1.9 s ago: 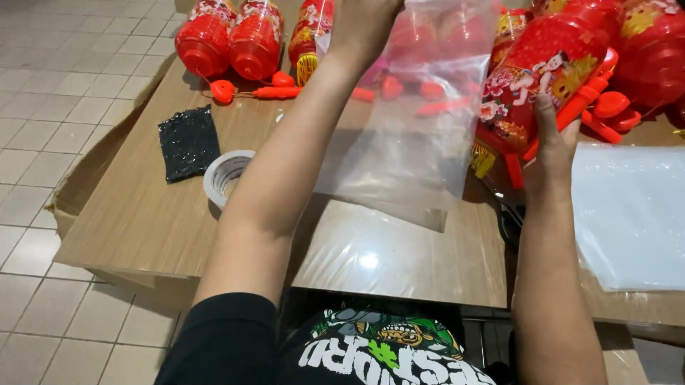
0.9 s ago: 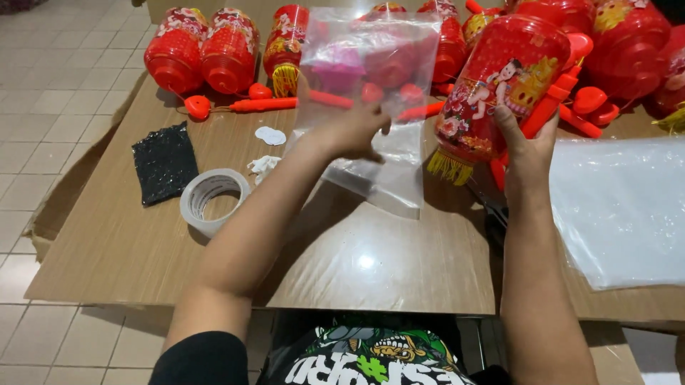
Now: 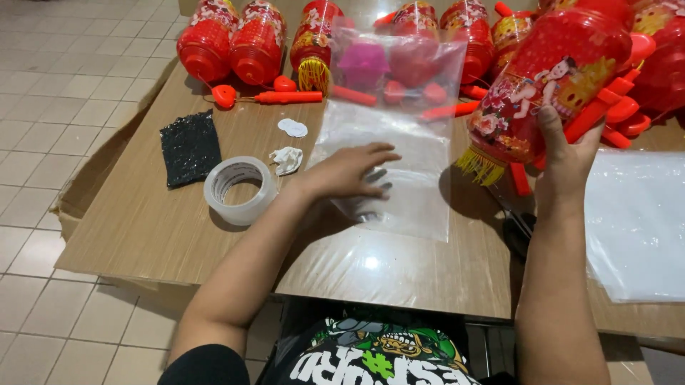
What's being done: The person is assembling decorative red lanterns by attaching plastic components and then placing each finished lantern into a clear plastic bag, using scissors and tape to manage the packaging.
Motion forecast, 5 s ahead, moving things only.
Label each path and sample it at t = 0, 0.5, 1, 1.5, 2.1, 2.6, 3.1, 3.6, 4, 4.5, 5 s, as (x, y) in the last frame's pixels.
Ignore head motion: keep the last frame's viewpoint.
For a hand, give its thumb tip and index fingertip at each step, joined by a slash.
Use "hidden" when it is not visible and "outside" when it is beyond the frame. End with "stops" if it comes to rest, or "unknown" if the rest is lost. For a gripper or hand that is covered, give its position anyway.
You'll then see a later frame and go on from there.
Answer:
red lantern with yellow tassel and handle: (548, 86) (539, 87) (475, 121) (460, 132) stops
clear plastic bag: (387, 130) (407, 135) (409, 140) (405, 139) (405, 139) (405, 139) (405, 139) (405, 139) (405, 139) (410, 126) (408, 141)
small white round sticker: (298, 129) (298, 129) (298, 129) (298, 129) (301, 128) (327, 113) stops
left hand: (386, 199)/(401, 157) (408, 219)/(424, 198) (414, 242)/(427, 202) (311, 115)/(315, 107) (299, 130)/(298, 121) (323, 103)/(316, 98) (297, 135)/(298, 123) (360, 141)/(364, 128) (402, 242)/(414, 222) (364, 192)/(365, 188) (354, 221)/(350, 213)
right hand: (547, 106)/(588, 82) (537, 106)/(584, 78) (469, 132)/(495, 106) (445, 148)/(486, 116) (445, 150)/(483, 116) (445, 146)/(482, 114) (441, 151)/(477, 116) (442, 148)/(478, 117) (445, 146)/(484, 117) (442, 144)/(492, 113) (442, 146)/(491, 112)

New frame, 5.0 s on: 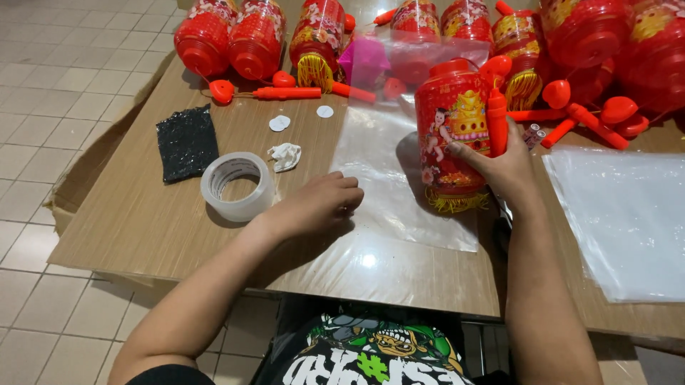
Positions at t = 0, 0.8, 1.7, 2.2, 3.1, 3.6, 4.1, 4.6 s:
red lantern with yellow tassel and handle: (456, 130) (454, 132) (448, 234) (433, 253) (445, 234) (422, 163) (389, 139) (391, 134)
clear plastic bag: (405, 141) (401, 143) (394, 126) (419, 111) (433, 123) (428, 143) (415, 173) (419, 188)
left hand: (350, 222)/(346, 213) (384, 239)/(401, 226) (400, 161)/(398, 165) (445, 142)/(441, 148) (464, 190)/(456, 183) (496, 238)/(480, 239) (483, 255)/(475, 251) (455, 248)/(454, 220)
right hand: (439, 147)/(488, 114) (439, 149)/(487, 117) (458, 260)/(473, 179) (442, 271)/(447, 211) (466, 210)/(457, 205) (417, 152)/(432, 141) (384, 126)/(424, 100) (402, 128)/(428, 114)

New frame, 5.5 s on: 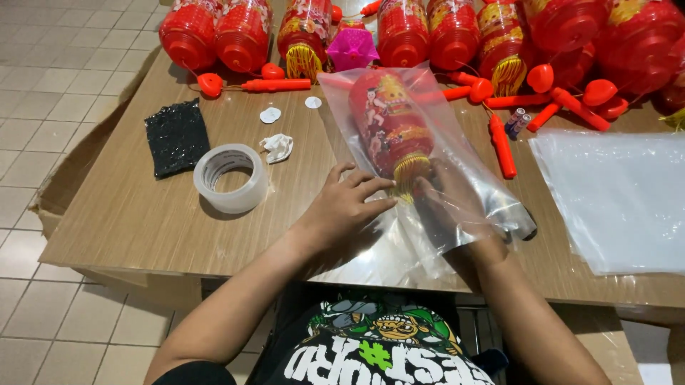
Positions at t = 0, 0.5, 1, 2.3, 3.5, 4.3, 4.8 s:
clear plastic bag: (415, 171) (410, 172) (401, 177) (392, 165) (393, 135) (387, 139) (388, 137)
left hand: (383, 222)/(393, 203) (358, 210)/(365, 205) (322, 194)/(339, 187) (314, 173)/(335, 156) (317, 136)/(328, 151) (338, 157)/(335, 162) (337, 149)/(336, 156)
right hand: (410, 183)/(423, 170) (404, 193)/(415, 169) (465, 287)/(429, 270) (472, 192)/(455, 169) (482, 154)/(463, 166) (442, 161)/(443, 171) (450, 158)/(447, 160)

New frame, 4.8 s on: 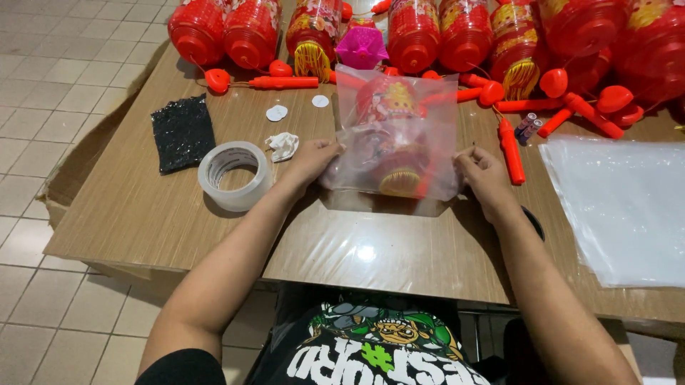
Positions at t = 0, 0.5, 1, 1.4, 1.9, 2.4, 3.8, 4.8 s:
roll of clear tape: (236, 175) (236, 175) (236, 175) (236, 175) (236, 174) (252, 195) (295, 228) (290, 232)
left hand: (344, 149)/(342, 156) (337, 121)/(336, 129) (334, 134)/(336, 138) (308, 105)/(294, 98) (257, 199)/(250, 180) (252, 200)/(244, 198) (291, 187)/(286, 199) (241, 171)/(286, 201)
right hand: (458, 162)/(456, 164) (471, 134)/(470, 139) (462, 144)/(461, 147) (486, 123)/(505, 120) (424, 176)/(445, 155) (313, 237)/(309, 217) (301, 259)/(296, 245) (291, 191)/(287, 187)

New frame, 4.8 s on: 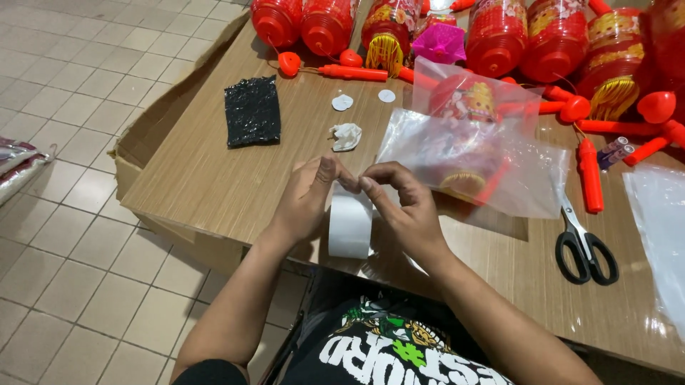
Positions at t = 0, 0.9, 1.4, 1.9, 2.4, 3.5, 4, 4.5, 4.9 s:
black-handled scissors: (577, 228) (577, 228) (577, 228) (577, 228) (577, 228) (571, 228) (584, 252) (563, 233) (460, 209)
left hand: (324, 154)/(355, 191) (318, 152)/(359, 175) (300, 151)/(359, 152) (296, 156)/(362, 157) (294, 146)/(364, 155) (293, 150)/(360, 170) (293, 150)/(361, 167) (297, 148)/(364, 171) (297, 149)/(368, 177)
right hand: (364, 181)/(360, 177) (361, 174)/(358, 172) (354, 166)/(354, 163) (341, 173)/(359, 165) (353, 184)/(377, 142) (568, 252)/(590, 247) (602, 266)/(624, 252) (560, 275)/(582, 223) (469, 254)/(475, 205)

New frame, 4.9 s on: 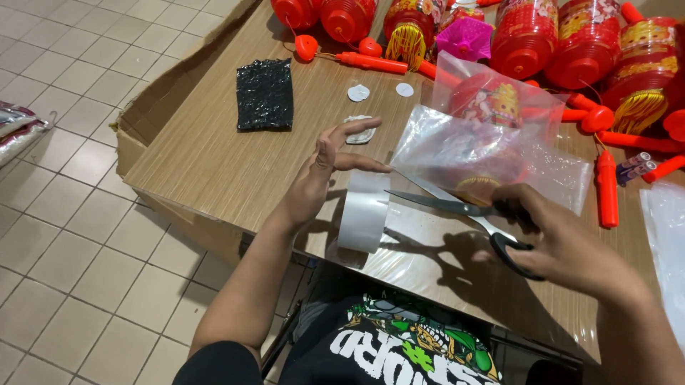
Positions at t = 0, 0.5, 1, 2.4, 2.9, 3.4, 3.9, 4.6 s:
roll of clear tape: (363, 217) (359, 220) (358, 222) (312, 177) (300, 170) (312, 167) stops
black-handled scissors: (476, 213) (449, 190) (449, 190) (632, 201) (591, 251) (578, 246) (615, 249) (615, 249)
left hand: (320, 138)/(388, 173) (322, 138)/(389, 175) (319, 139)/(387, 176) (333, 208)/(295, 107) (324, 190)/(298, 105) (404, 205)/(386, 115) (463, 233)/(475, 140) (476, 250)/(477, 161)
right hand: (482, 261)/(492, 210) (459, 230)/(462, 184) (480, 216)/(463, 175) (626, 234)/(660, 211) (589, 274)/(603, 259) (578, 277)/(589, 262) (605, 220)/(601, 208) (514, 211)/(513, 205)

